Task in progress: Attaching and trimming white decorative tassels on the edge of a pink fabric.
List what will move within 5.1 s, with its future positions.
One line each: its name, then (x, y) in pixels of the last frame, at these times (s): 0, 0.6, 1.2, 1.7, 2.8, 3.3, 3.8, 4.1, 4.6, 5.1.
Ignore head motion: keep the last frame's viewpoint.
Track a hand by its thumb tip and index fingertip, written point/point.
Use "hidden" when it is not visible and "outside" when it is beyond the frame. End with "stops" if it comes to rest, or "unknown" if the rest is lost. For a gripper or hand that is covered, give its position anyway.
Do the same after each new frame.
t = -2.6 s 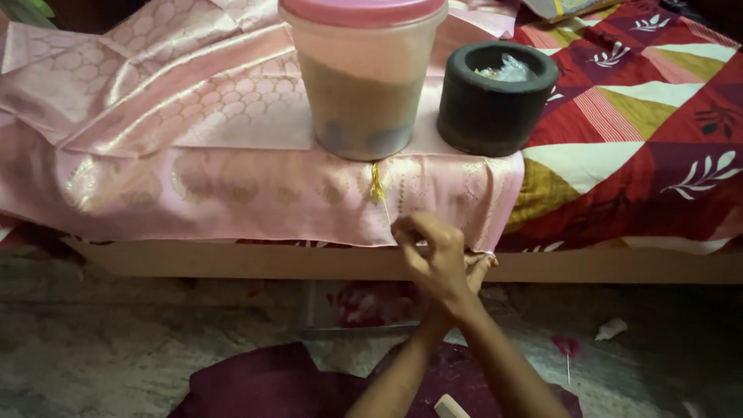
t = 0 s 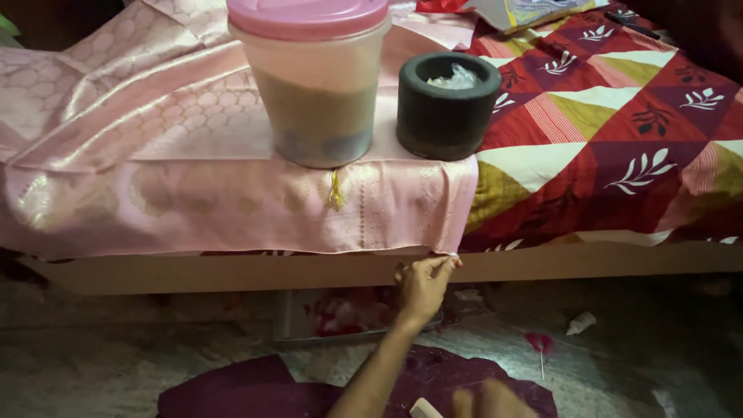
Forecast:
white thread tassel: hidden hidden (456, 263) (454, 267) (442, 266) stops
left hand: (453, 260)/(457, 262) (454, 260)/(457, 260) (454, 262)/(458, 266) (454, 267)/(457, 279) (444, 272)/(448, 271) (440, 270)/(438, 266) (439, 270)/(440, 267) (439, 272)/(444, 271) (439, 267)/(435, 262) (438, 273)/(442, 270)

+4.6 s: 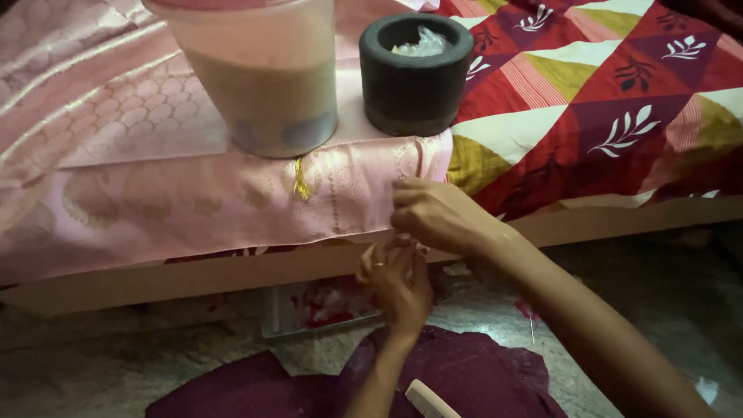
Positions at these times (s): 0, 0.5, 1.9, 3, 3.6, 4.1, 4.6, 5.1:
white thread tassel: (425, 247) (425, 247) (451, 264) (450, 286) (449, 286) (451, 284) (449, 291) (448, 282)
left hand: (424, 249)/(420, 244) (423, 255)/(427, 251) (451, 249)/(452, 249) (452, 250)/(450, 247) (443, 245)/(442, 246) (450, 252)/(454, 252) (449, 250)/(446, 247) (445, 248)/(444, 250)
right hand: (405, 231)/(400, 226) (432, 259)/(427, 243) (465, 246)/(458, 243) (471, 249)/(466, 245) (462, 258)/(467, 252) (469, 262)/(461, 258) (463, 256)/(458, 244) (467, 258)/(463, 253)

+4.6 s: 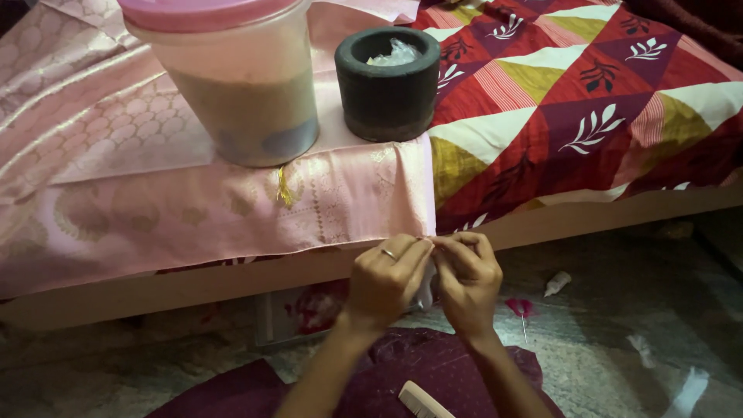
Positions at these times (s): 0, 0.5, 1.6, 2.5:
left hand: (426, 245)/(423, 243) (423, 245)/(423, 247) (421, 238)/(421, 237) (417, 230)/(417, 235)
right hand: (439, 251)/(434, 240) (444, 253)/(439, 249) (437, 236)/(436, 227) (458, 240)/(458, 239)

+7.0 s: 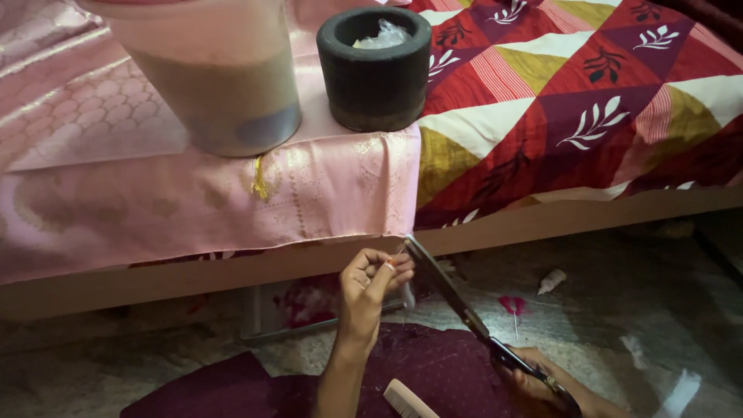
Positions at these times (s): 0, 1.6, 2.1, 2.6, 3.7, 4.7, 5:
white thread tassel: (407, 290) (427, 273) (417, 268) (411, 283) (411, 256) (381, 289) (390, 295)
large black-handled scissors: hidden hidden (543, 334) (537, 309) (505, 272) (517, 401) hidden
left hand: (391, 259)/(396, 259) (422, 239)/(421, 236) (424, 237)/(435, 235) (416, 254)/(427, 255) (409, 254)/(416, 267) (379, 262)/(393, 265) (384, 269)/(400, 268)

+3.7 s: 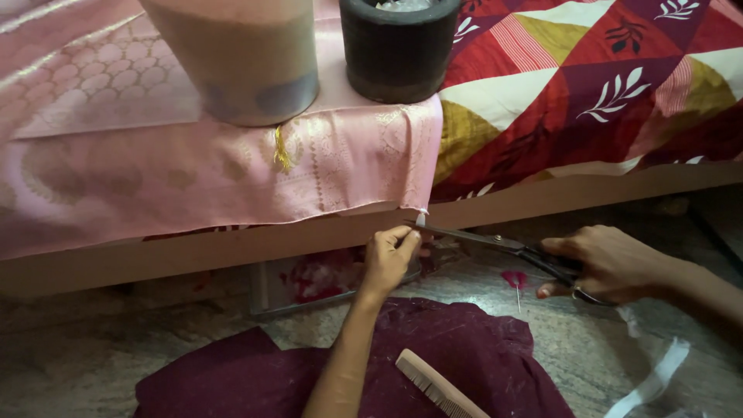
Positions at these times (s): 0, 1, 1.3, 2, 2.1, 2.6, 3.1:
white thread tassel: (418, 232) (388, 266) (397, 271) (324, 271) hidden hidden hidden
large black-handled scissors: (513, 247) (520, 374) hidden hidden hidden hidden hidden
white thread bundle: hidden hidden hidden (416, 337) (418, 332) (419, 334) (408, 325)
left hand: (417, 230)/(424, 243) (385, 239)/(400, 241) (391, 245)/(407, 244) (324, 269)/(330, 265) (317, 272)/(316, 264) (310, 273)/(304, 264) (398, 312)/(409, 289)
right hand: (540, 297)/(556, 270) (518, 399)/(528, 395) outside/(467, 411) (478, 370)/(458, 337) (485, 374)/(474, 334) (465, 353)/(457, 345) (422, 322)/(420, 315)

